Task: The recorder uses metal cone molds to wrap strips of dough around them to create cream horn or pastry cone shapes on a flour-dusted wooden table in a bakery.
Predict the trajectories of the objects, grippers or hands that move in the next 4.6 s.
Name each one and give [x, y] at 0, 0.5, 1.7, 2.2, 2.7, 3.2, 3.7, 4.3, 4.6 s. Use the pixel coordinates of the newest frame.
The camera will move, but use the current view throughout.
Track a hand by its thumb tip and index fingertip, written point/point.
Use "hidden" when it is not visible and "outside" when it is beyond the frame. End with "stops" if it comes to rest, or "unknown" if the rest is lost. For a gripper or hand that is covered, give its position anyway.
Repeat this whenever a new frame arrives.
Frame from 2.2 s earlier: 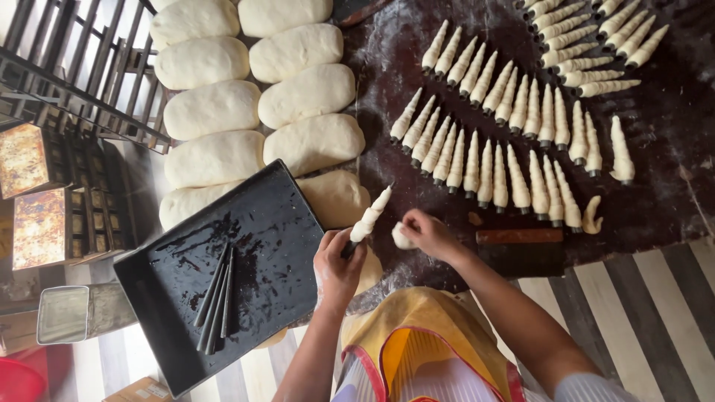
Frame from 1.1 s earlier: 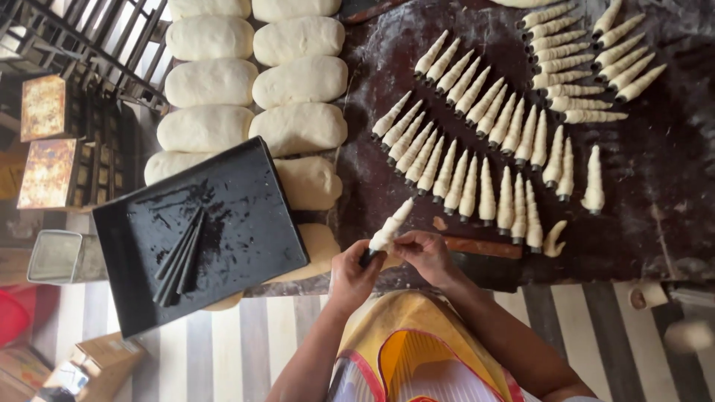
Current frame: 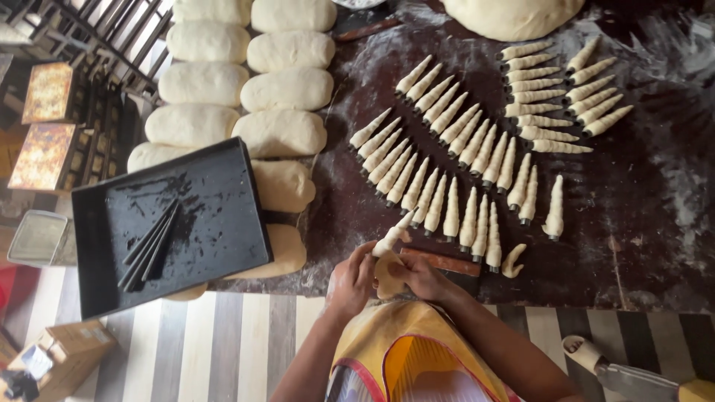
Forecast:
dough-wrapped metal cone mold: [392, 236] [407, 228] [406, 226] [406, 226] [405, 225] [403, 228] [402, 225] [400, 228] [391, 227]
strip of dough: [389, 275] [404, 268] [400, 268] [401, 272] [408, 271] [402, 266] [406, 267] [403, 270] [395, 266]
left hand: [376, 260]/[378, 250] [378, 256]/[381, 258] [382, 257]/[373, 251] [382, 260]/[378, 260] [382, 260]/[375, 256] [379, 259]/[369, 259] [387, 264]/[380, 256] [378, 262]/[379, 262] [370, 259]/[363, 260]
right hand: [389, 267]/[378, 272] [402, 250]/[395, 253] [393, 247]/[382, 246] [390, 251]/[387, 256] [399, 248]/[387, 249] [402, 245]/[388, 244] [400, 247]/[395, 257] [396, 257]/[391, 263] [390, 265]/[389, 274]

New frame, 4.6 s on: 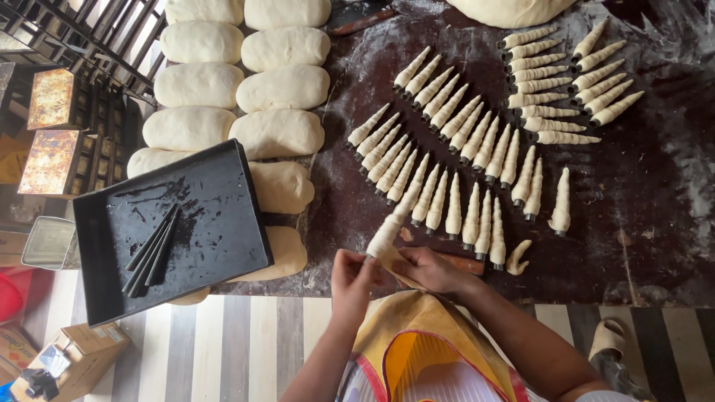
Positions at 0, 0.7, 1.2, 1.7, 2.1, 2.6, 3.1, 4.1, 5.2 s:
dough-wrapped metal cone mold: [391, 226] [388, 226] [352, 219] [325, 219] [331, 226] [331, 229] [339, 237] [335, 196] [577, 257]
left hand: [371, 260]/[364, 261] [369, 261]/[358, 258] [331, 253]/[322, 252] [325, 247]/[322, 231] [327, 239]/[320, 230] [324, 243]/[320, 227] [328, 250]/[328, 230] [339, 221]/[336, 212] [552, 272]/[550, 250]
right hand: [391, 264]/[391, 273] [378, 258]/[376, 258] [344, 254]/[342, 258] [316, 270]/[320, 263] [324, 270]/[331, 267] [326, 241]/[314, 237] [325, 255]/[321, 249] [340, 245]/[344, 230] [546, 288]/[544, 269]

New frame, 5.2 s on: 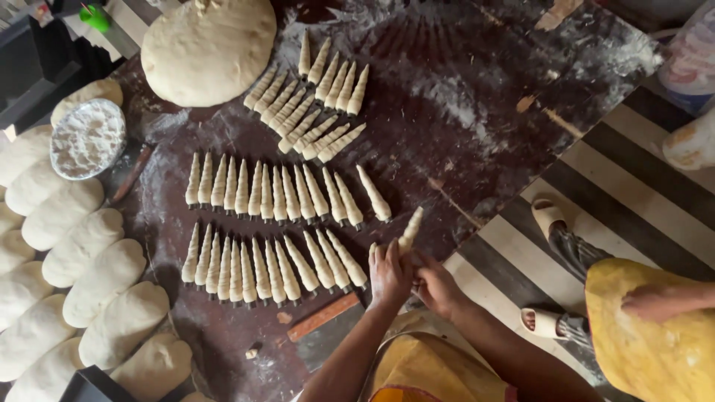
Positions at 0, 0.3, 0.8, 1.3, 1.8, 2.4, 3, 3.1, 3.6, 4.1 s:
dough-wrapped metal cone mold: [410, 232] [405, 178] [411, 170] [411, 170] [411, 170] [411, 170] [411, 170] [411, 170] [411, 170] hidden
curved dough scrap: [381, 257] [381, 257] [383, 249] [385, 242] [399, 244] [336, 320] [295, 289] [302, 290] outside outside
left hand: [404, 255]/[393, 238] [407, 195]/[393, 186] [401, 223]/[397, 213] [328, 326]/[324, 321] [262, 323]/[259, 327] [293, 340]/[298, 331] [288, 286]/[298, 279] [297, 287]/[306, 282] [332, 399]/[347, 380] outside
right hand: [413, 268]/[404, 251] [451, 234]/[450, 213] [459, 242]/[453, 236] [387, 255]/[372, 232] [398, 242]/[394, 239] [337, 328]/[327, 318] [279, 305]/[290, 282] [287, 307]/[304, 288] outside/[374, 401] outside

